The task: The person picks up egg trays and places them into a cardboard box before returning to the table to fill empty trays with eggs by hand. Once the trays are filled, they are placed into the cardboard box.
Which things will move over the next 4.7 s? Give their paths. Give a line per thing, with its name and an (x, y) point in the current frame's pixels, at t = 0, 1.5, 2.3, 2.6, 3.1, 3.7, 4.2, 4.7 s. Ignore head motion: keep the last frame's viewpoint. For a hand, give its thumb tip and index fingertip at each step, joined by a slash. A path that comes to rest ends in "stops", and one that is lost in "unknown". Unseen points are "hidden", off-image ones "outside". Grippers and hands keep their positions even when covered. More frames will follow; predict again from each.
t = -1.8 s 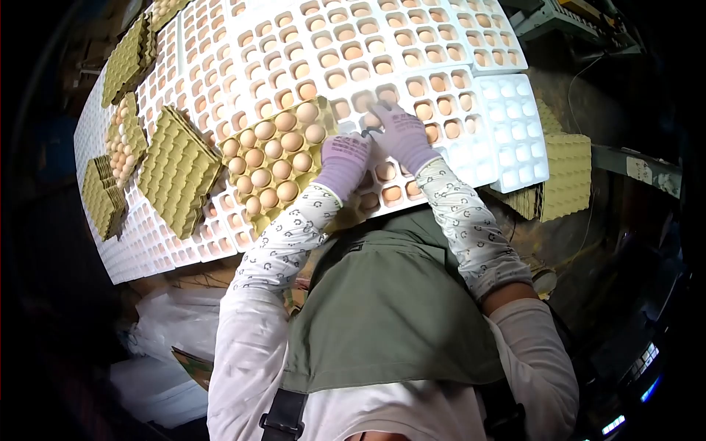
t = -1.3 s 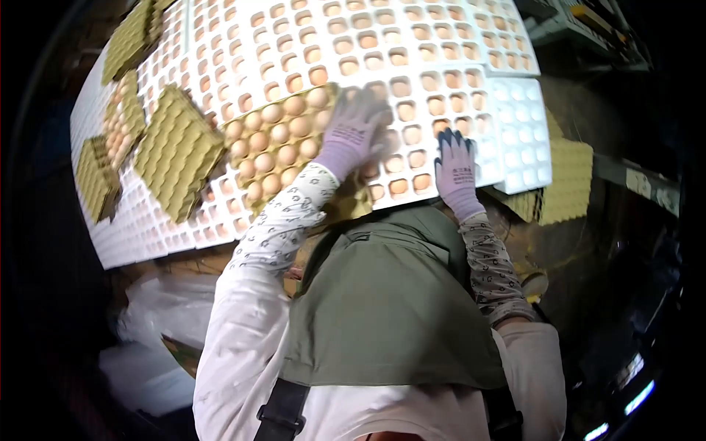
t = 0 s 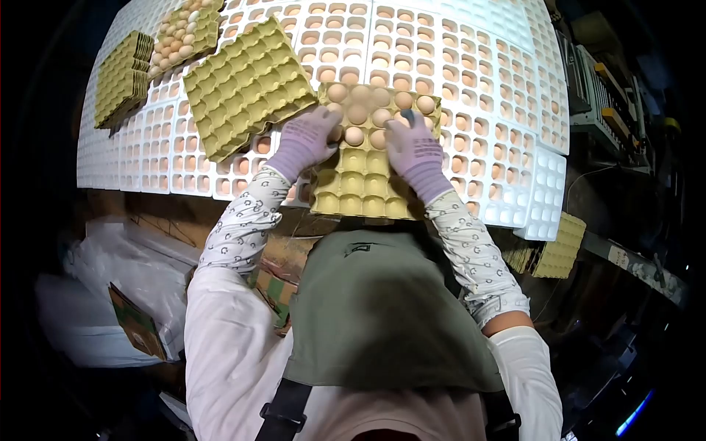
brown egg: hidden hidden (430, 122) (432, 123) (430, 111) (522, 180) (548, 227) (548, 227)
left hand: (333, 147)/(336, 120) (555, 173)/(564, 158) (331, 119)/(335, 101) (333, 127)/(336, 105) (358, 123)/(362, 102) (472, 164)/(467, 141) (552, 218)/(559, 205) (548, 229)/(553, 208)
right hand: (389, 142)/(395, 125) (535, 204)/(553, 200) (495, 151)/(501, 134) (437, 123)/(434, 114) (425, 120)/(428, 102) (526, 190)/(526, 187) (553, 230)/(563, 223) (551, 215)/(563, 208)

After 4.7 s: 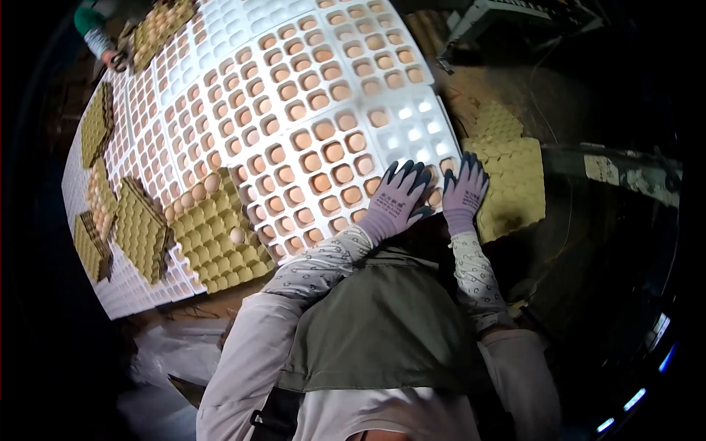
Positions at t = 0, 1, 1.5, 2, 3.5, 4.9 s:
yellow pulp egg tray: (218, 232) (218, 232) (218, 232) (218, 232) (218, 232) (145, 225)
white egg: (237, 235) (237, 235) (237, 235) (237, 235) (237, 235) (202, 250)
pair of brown eggs: hidden (194, 195) (190, 196) (365, 212) hidden hidden
left hand: (422, 211)/(421, 179) (164, 209)/(155, 194) (152, 214)/(149, 197) (186, 212)/(173, 199) (190, 250)/(176, 254) (158, 244)/(167, 238)
right hand: (445, 176)/(463, 156) (211, 195)/(200, 183) (193, 205)/(191, 188) (361, 204)/(365, 192) (283, 224)/(278, 196) (190, 264)/(190, 253)

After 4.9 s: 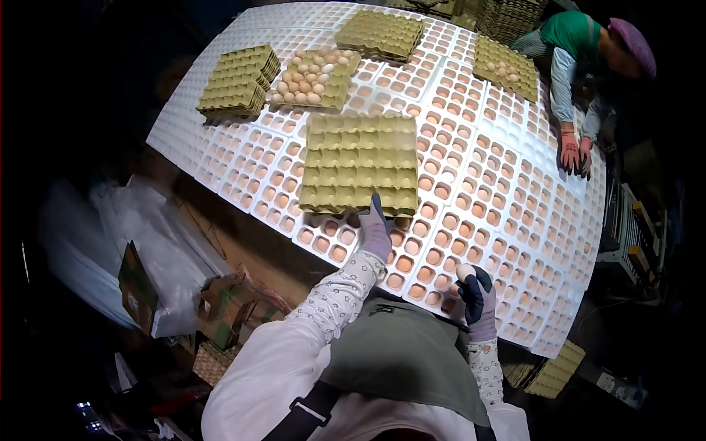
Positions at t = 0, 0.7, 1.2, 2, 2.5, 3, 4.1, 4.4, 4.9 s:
yellow pulp egg tray: (360, 162) (351, 151) (360, 166) (244, 68) (234, 75) hidden hidden hidden hidden
short stack of yellow egg trays: (360, 170) (360, 170) (356, 164) (246, 71) (236, 76) hidden hidden hidden hidden
white egg: (466, 272) (328, 96) (332, 90) (332, 90) (332, 90) hidden hidden hidden hidden
left hand: (375, 199)/(374, 201) (329, 99)/(322, 87) (310, 154)/(304, 149) (223, 111)/(230, 105) (222, 88)/(224, 90) (321, 150)/(317, 144) outside outside/(440, 440) outside
right hand: (470, 278)/(468, 269) (360, 218)/(374, 199) (411, 183)/(426, 176) (384, 161)/(391, 157) (358, 265)/(372, 261) (363, 348)/(376, 350) outside outside outside

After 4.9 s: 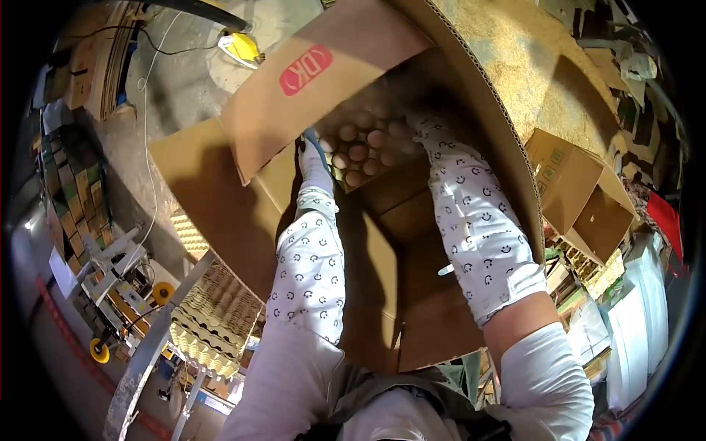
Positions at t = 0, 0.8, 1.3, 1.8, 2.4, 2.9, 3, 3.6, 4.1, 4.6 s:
yellow tray of brown eggs: (367, 141) (382, 193) (374, 405) (282, 434) (301, 425) stops
left hand: (303, 126)/(316, 130) (315, 207)/(317, 202) (319, 440)/(320, 406) outside (317, 439)/(322, 434) (305, 438)/(302, 437) outside (303, 436)/(302, 435) (258, 429)/(256, 427) (282, 436)/(283, 435)
right hand: (396, 81)/(398, 76) (461, 167)/(458, 145) (487, 411)/(465, 385) (265, 433)/(266, 425) (282, 422)/(279, 415) (290, 433)/(287, 432) (280, 438)/(278, 433) (299, 432)/(296, 431) (240, 406)/(234, 402) (259, 422)/(249, 420)

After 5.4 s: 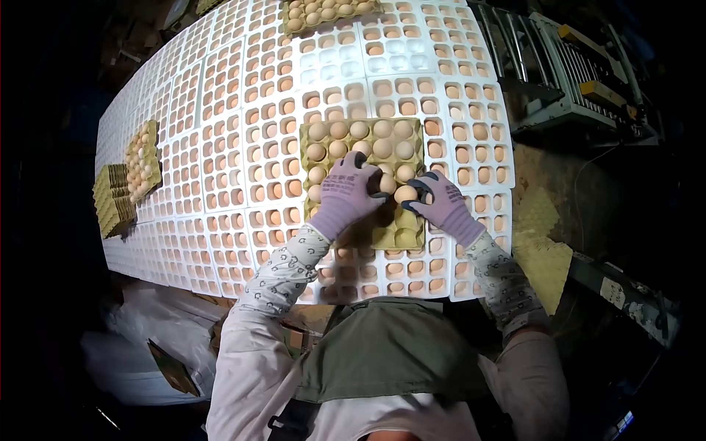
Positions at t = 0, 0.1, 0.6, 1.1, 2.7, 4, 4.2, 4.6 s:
yellow tray of brown eggs: (363, 184) (363, 184) (363, 184) (363, 184) (431, 400) (440, 405) (444, 400) (450, 393)
brown egg: (406, 196) (429, 153) hidden hidden hidden hidden hidden hidden
left hand: (379, 193)/(374, 170) (381, 151)/(369, 129) (398, 30)/(394, 17) (438, 53)/(427, 32) (446, 384)/(446, 379) (453, 405)/(454, 395) (457, 397)/(458, 385) (453, 401)/(459, 393)
right hand: (412, 204)/(413, 183) (431, 166)/(431, 153) (408, 53)/(414, 39) (437, 115)/(449, 93) (417, 415)/(421, 417) (426, 411)/(427, 413) (434, 408)/(436, 410) (441, 396)/(449, 396)

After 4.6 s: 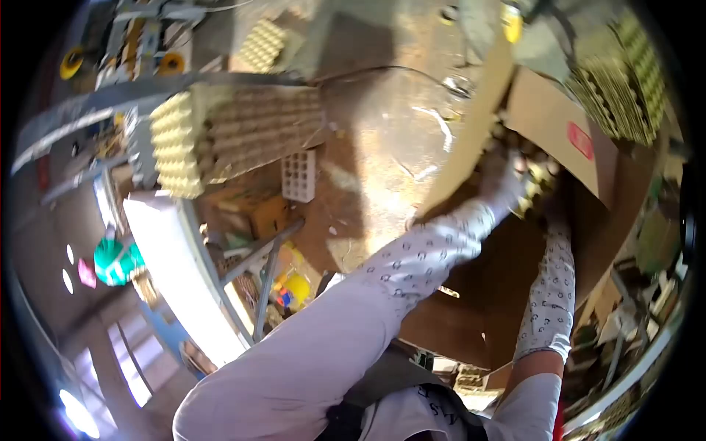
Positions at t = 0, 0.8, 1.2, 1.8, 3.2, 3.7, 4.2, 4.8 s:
tall stack of yellow egg trays: (246, 390) (246, 390) (246, 390) (246, 390) (203, 391) (120, 271) (149, 150) hidden
yellow tray of brown eggs: (521, 171) hidden hidden hidden (522, 237) stops
left hand: (527, 179)/(511, 154) (274, 369)/(272, 360) (272, 391)/(274, 387) (249, 410)/(253, 406) (222, 387)/(222, 379) (146, 307)/(144, 298) (143, 184)/(157, 168) (254, 294)/(268, 288)
right hand: (546, 182)/(554, 162) (443, 322)/(465, 319) (233, 343)/(222, 335) (222, 372)/(215, 368) (316, 366)/(325, 356) (327, 363)/(340, 355) (328, 379)/(331, 377) (293, 369)/(295, 364)

